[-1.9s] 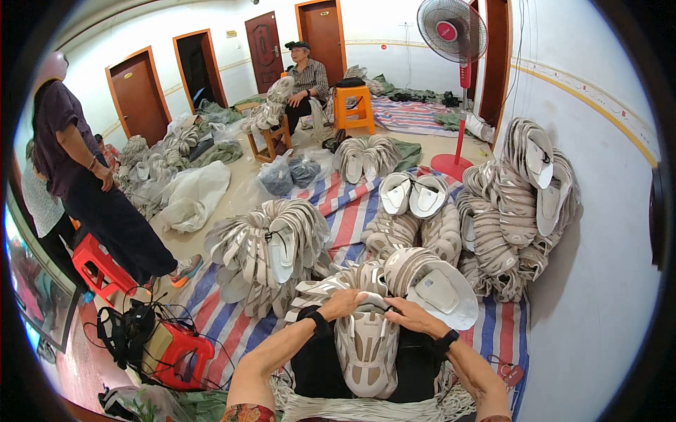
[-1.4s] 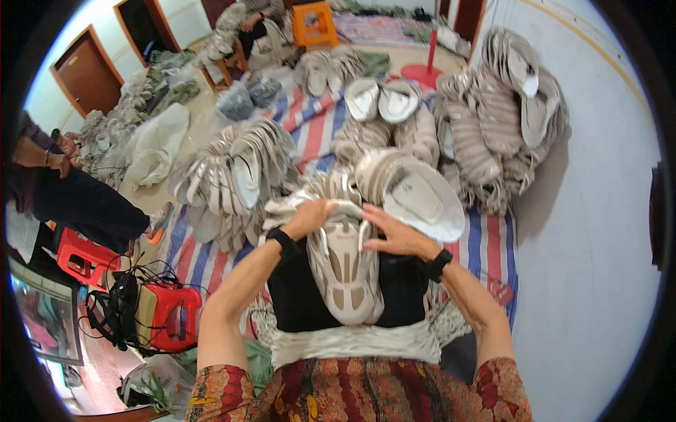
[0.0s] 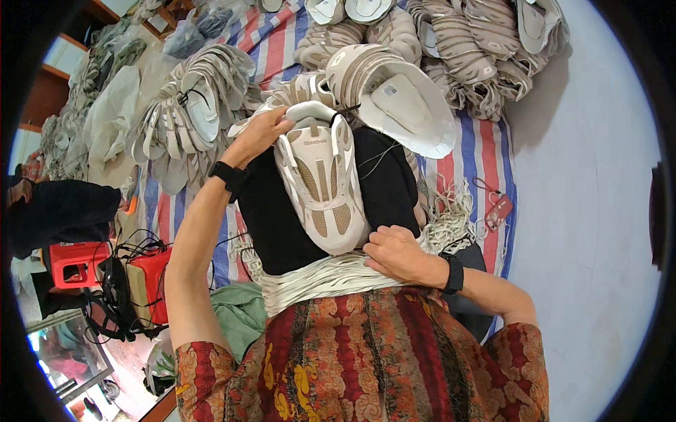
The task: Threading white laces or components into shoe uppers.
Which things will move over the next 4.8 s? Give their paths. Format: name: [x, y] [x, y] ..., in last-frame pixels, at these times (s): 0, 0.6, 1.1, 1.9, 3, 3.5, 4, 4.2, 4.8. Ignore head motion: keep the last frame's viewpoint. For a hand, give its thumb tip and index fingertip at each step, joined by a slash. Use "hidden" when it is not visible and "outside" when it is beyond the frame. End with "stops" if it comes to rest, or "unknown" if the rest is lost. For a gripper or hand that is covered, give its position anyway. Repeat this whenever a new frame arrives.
beige and white shoe upper: [320, 181] [317, 169] [317, 169] [317, 169] [321, 185] [321, 199] [320, 182] [324, 182] [324, 175]
white shoelace: hidden [378, 228] [439, 196] [384, 209] [338, 132] [333, 144] [366, 160] [360, 194] [338, 188]
left hand: [291, 122]/[288, 120] [359, 224]/[367, 215] [338, 257]/[345, 265] [339, 238]/[340, 246] [312, 120]/[303, 112] [295, 158]/[302, 140] [281, 128]/[283, 123] [283, 148]/[272, 133] [303, 143]/[292, 127]
right hand: [370, 263]/[373, 254] [392, 227]/[397, 228] [518, 145]/[521, 144] [432, 185]/[432, 188] [345, 135]/[340, 132] [333, 144]/[332, 144] [376, 159]/[371, 158] [371, 191]/[368, 187] [342, 185]/[344, 184]

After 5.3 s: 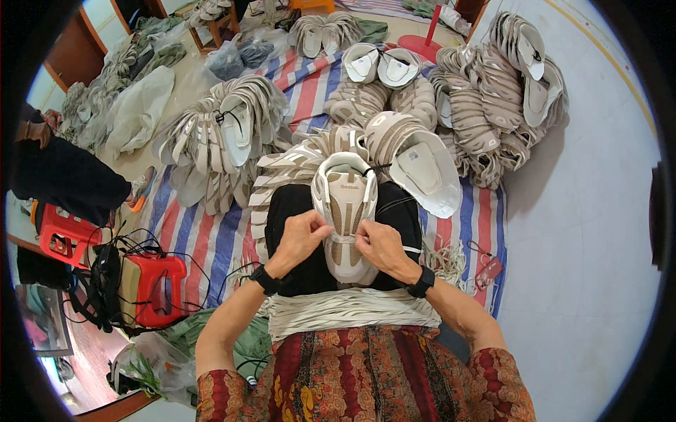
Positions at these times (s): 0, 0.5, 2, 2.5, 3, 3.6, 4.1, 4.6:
white shoelace: [348, 236] [344, 238] [344, 233] [356, 232] [360, 230] [338, 229] [350, 228] [336, 241]
left hand: [330, 227]/[324, 228] [336, 232]/[330, 235] [337, 235]/[338, 238] [350, 229]/[344, 226] [350, 229]/[346, 225] [299, 216]/[297, 207] [324, 224]/[315, 228] [192, 282]/[189, 283]
right hand: [359, 237]/[363, 236] [355, 236]/[357, 237] [350, 236]/[354, 234] [360, 235]/[365, 232] [362, 229]/[364, 221] [365, 231]/[374, 240] [382, 232]/[391, 240] unknown

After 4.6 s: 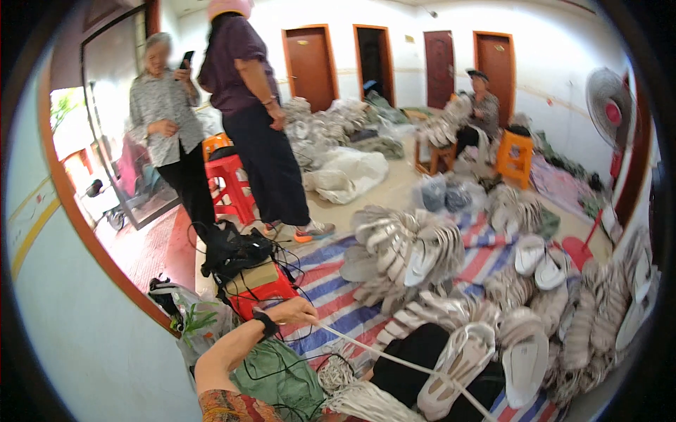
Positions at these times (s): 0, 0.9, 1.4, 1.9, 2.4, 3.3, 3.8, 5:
white shoelace: [435, 373] [430, 369] [432, 371] [453, 377] [450, 373] [452, 382] stops

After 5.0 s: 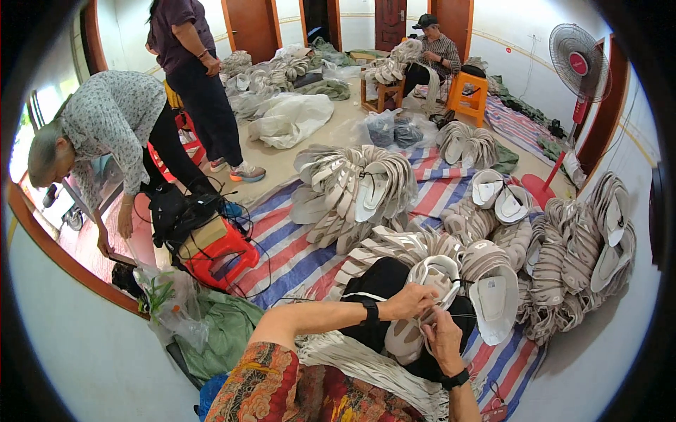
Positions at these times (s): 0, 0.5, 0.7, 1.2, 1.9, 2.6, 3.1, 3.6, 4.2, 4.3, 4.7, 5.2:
white shoelace: [424, 323] [432, 326] [434, 329] [434, 333] [417, 316] [408, 314] [410, 316] [415, 312] [420, 312] [413, 315] [426, 317] [419, 318]
left hand: [433, 305]/[432, 307] [433, 319]/[434, 318] [434, 320]/[434, 317] [437, 323]/[438, 315] [406, 274]/[410, 271] [405, 312]/[402, 318] [404, 314]/[404, 311] [406, 318]/[413, 307] [418, 317]/[420, 308] [410, 317]/[412, 308] [412, 319]/[415, 310] [265, 299]/[265, 294]
right hand: [429, 324]/[436, 311] [435, 328]/[444, 321] [435, 326]/[443, 322] [439, 326]/[449, 323] [427, 321]/[430, 313] [420, 312]/[414, 312] [413, 320]/[411, 316] [413, 322]/[417, 319] [421, 318]/[423, 313] [415, 317]/[417, 312] [487, 306]/[490, 306] [489, 319]/[494, 307]

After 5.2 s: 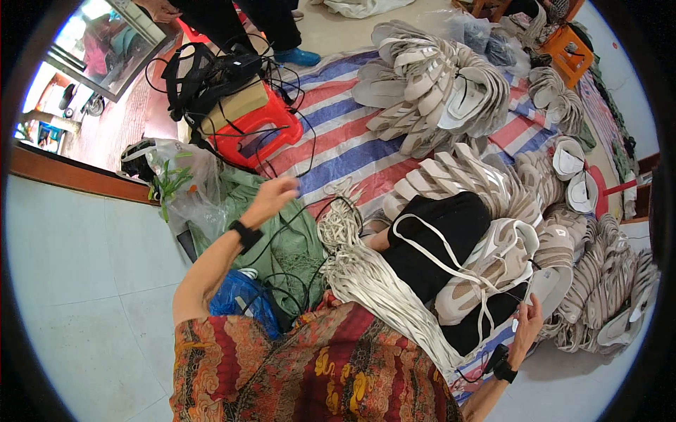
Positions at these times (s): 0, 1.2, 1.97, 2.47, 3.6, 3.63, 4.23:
left hand: [299, 196]/[299, 188] [335, 243]/[341, 231] [351, 208]/[357, 193] [341, 210]/[346, 193] [439, 262]/[453, 238] [440, 270]/[458, 244] [442, 271]/[457, 253]
right hand: [523, 304]/[532, 294] [492, 316]/[499, 309] [483, 320]/[490, 311] [475, 318]/[482, 307] [495, 321]/[499, 311] [493, 321]/[498, 311] [499, 315]/[502, 306]

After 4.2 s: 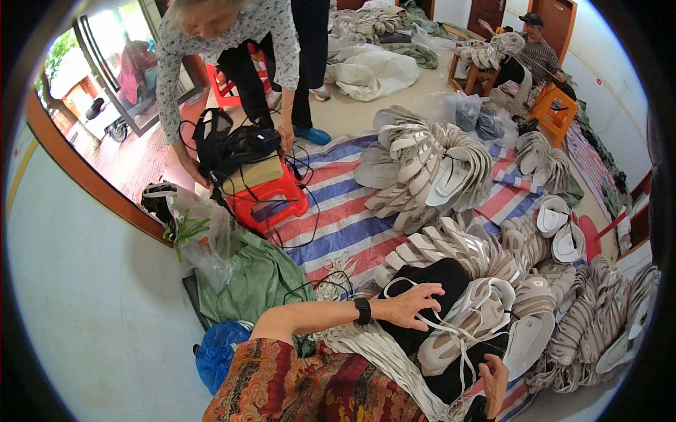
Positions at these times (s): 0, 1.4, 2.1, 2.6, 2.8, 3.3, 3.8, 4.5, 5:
beige and white shoe upper: [467, 325] [477, 329] [479, 331] [491, 343] stops
white shoelace: [456, 331] [464, 331] [467, 339] [479, 339] [472, 351] [497, 342] [491, 354] [494, 328] [487, 337]
left hand: [423, 329]/[435, 311] [445, 334]/[452, 326] [454, 327]/[457, 322] [457, 329]/[462, 325] [459, 328]/[459, 326] [496, 304]/[495, 309] [488, 307]/[495, 307] [492, 292]/[497, 291] [489, 297]/[495, 296]
right hand: [483, 366]/[486, 357] [459, 322]/[470, 322] [488, 318]/[485, 321] [511, 324]/[502, 325] [507, 325]/[502, 326] [504, 305]/[498, 305] [510, 315]/[504, 310] [491, 302]/[491, 291] [491, 299]/[485, 297]

